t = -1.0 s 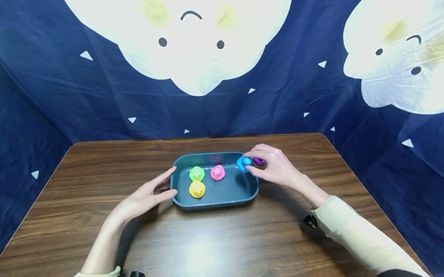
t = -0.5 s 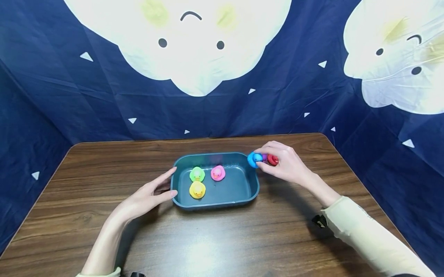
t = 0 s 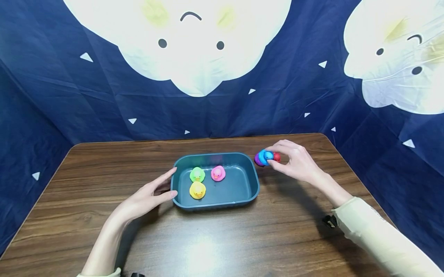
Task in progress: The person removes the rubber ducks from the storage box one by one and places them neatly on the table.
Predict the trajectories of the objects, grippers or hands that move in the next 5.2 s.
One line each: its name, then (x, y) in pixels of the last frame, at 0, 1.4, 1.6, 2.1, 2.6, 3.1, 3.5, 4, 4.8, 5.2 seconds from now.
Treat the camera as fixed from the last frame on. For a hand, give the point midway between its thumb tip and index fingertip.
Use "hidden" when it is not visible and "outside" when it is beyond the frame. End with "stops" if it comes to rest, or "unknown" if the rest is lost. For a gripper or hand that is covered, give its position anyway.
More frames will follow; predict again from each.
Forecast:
blue rubber duck: (266, 158) (290, 155) (291, 156) (290, 157) (288, 158) stops
right hand: (262, 157) (287, 155) (287, 155) (286, 157) (285, 158) (284, 159) (285, 159) (286, 156) (291, 145) (286, 144)

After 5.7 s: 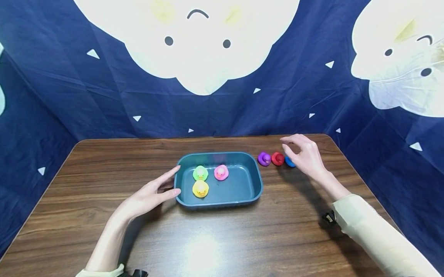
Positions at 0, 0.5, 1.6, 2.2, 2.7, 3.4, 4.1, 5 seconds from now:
right hand: (278, 143) (265, 145) (238, 151) (224, 158) (215, 164) (213, 171) (212, 174) (211, 176)

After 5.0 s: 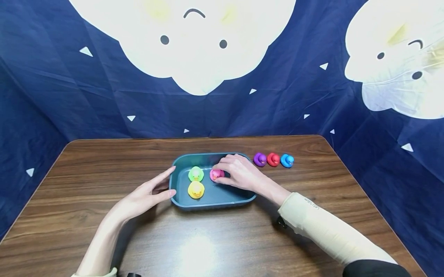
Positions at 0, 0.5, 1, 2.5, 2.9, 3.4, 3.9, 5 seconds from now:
pink rubber duck: (217, 175) (218, 175) (218, 171) (226, 164) (235, 161) (246, 159) (257, 160) (262, 169)
right hand: (207, 177) (208, 179) (208, 175) (217, 167) (227, 162) (240, 160) (252, 160) (258, 170)

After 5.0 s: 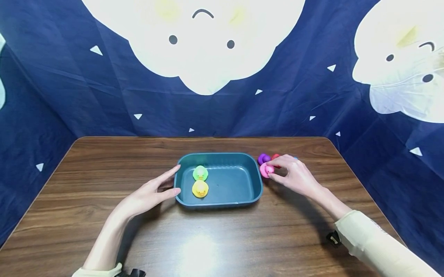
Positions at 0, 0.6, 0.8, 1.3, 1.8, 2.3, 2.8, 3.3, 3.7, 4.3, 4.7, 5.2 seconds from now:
right hand: (262, 171) (262, 174) (262, 175) (262, 175) (267, 167) (265, 160) (254, 156) (242, 155) (231, 158) (215, 165) (203, 171) (193, 181)

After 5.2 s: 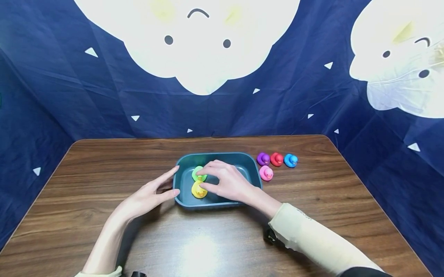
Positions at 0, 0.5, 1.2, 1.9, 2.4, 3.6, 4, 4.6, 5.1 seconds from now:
yellow rubber duck: (199, 189) (199, 189) (200, 190) (202, 189) (207, 187) (233, 175) (246, 170) (263, 166) (273, 164)
right hand: (192, 182) (190, 189) (191, 193) (192, 192) (198, 190) (226, 177) (240, 171) (258, 168) (269, 166)

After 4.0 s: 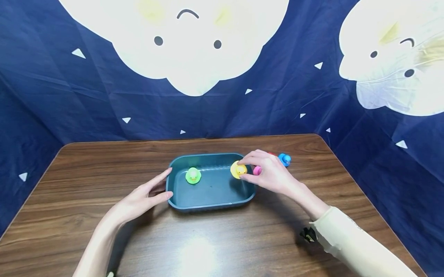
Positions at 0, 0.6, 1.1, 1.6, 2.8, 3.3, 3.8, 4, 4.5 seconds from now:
yellow rubber duck: (239, 170) (255, 166) (265, 164) (270, 164) (273, 172) stops
right hand: (233, 172) (251, 169) (262, 166) (267, 166) (270, 173) (270, 173) (270, 170) (270, 166) (255, 159)

